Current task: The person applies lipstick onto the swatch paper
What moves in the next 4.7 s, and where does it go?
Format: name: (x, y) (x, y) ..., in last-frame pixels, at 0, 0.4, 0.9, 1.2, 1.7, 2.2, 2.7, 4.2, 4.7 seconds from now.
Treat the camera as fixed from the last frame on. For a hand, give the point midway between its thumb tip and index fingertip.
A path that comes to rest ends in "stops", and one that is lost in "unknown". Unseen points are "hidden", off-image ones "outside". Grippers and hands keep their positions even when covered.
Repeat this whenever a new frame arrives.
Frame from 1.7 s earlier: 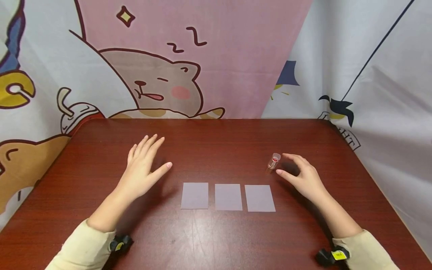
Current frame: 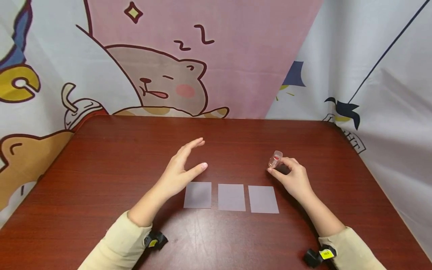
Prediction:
gold lipstick tube with red tip: (274, 162) (270, 163) (264, 161) (258, 163) (252, 162) (251, 164) (250, 164) (254, 161) (253, 162)
clear plastic lipstick cap: (277, 157) (272, 157) (266, 155) (260, 155) (251, 153) (246, 154) (243, 154) (197, 136) (192, 139)
left hand: (210, 152) (218, 149) (229, 147) (236, 148) (250, 151) (253, 156) (251, 156) (201, 133) (197, 136)
right hand: (277, 167) (272, 169) (265, 168) (260, 169) (257, 167) (255, 170) (254, 171) (259, 166) (258, 166)

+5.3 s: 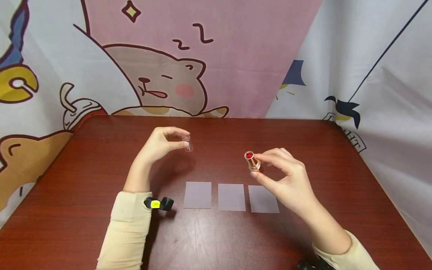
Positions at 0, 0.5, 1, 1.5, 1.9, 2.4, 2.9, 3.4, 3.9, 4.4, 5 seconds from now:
clear plastic lipstick cap: (188, 143) (187, 147) (186, 151) stops
left hand: (193, 140) (192, 144) (192, 147) (192, 150) (192, 147) (194, 139) (201, 133) (213, 136) (228, 144) (242, 154) (252, 162)

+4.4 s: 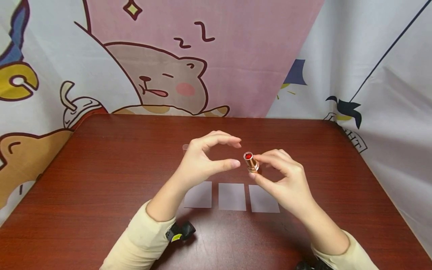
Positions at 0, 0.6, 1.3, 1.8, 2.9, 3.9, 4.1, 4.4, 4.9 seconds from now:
left hand: (244, 153) (253, 161) (254, 162) (252, 161) stops

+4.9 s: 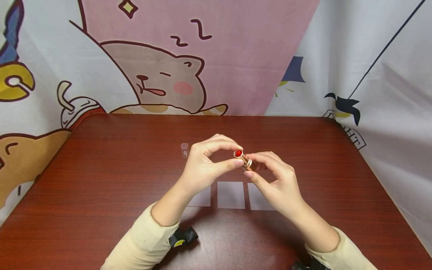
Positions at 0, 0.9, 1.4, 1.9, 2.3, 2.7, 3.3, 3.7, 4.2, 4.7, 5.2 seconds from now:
gold lipstick tube with red tip: (244, 160) (244, 159) (245, 159) (246, 159) (245, 159) (245, 158) (244, 160) (240, 162) (231, 162) (222, 170) (216, 178)
left hand: (247, 158) (248, 158) (248, 157) (247, 156) (239, 157) (226, 161) (212, 168) (205, 175) (198, 180) (195, 188) (197, 192)
right hand: (250, 165) (251, 164) (251, 163) (255, 164) (254, 163) (256, 163) (256, 163) (251, 164) (241, 165) (229, 172) (223, 180)

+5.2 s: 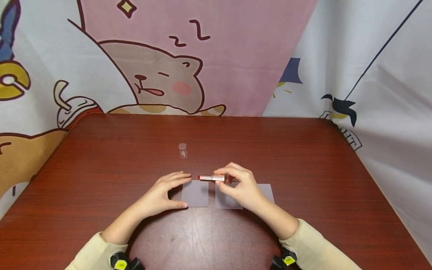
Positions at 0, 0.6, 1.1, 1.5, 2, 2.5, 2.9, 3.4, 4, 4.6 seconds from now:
gold lipstick tube with red tip: (213, 178) (211, 182) (210, 184) (211, 184) (211, 185) (210, 187) (211, 190) (212, 195) (215, 187) (216, 181)
right hand: (221, 180) (217, 183) (214, 185) (214, 185) (213, 186) (214, 189) (215, 191) (215, 197) (220, 187) (224, 182)

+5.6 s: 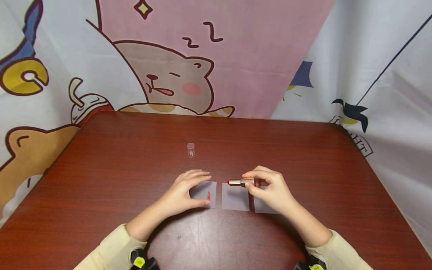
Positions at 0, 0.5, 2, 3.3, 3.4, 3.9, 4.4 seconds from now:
gold lipstick tube with red tip: (242, 181) (249, 184) (249, 186) (248, 188) (248, 189) (248, 194) (249, 197)
left hand: (215, 191) (225, 192) (232, 196) (232, 196) unknown
right hand: (250, 183) (257, 185) (255, 187) (250, 189) (250, 190) (251, 195) (252, 198)

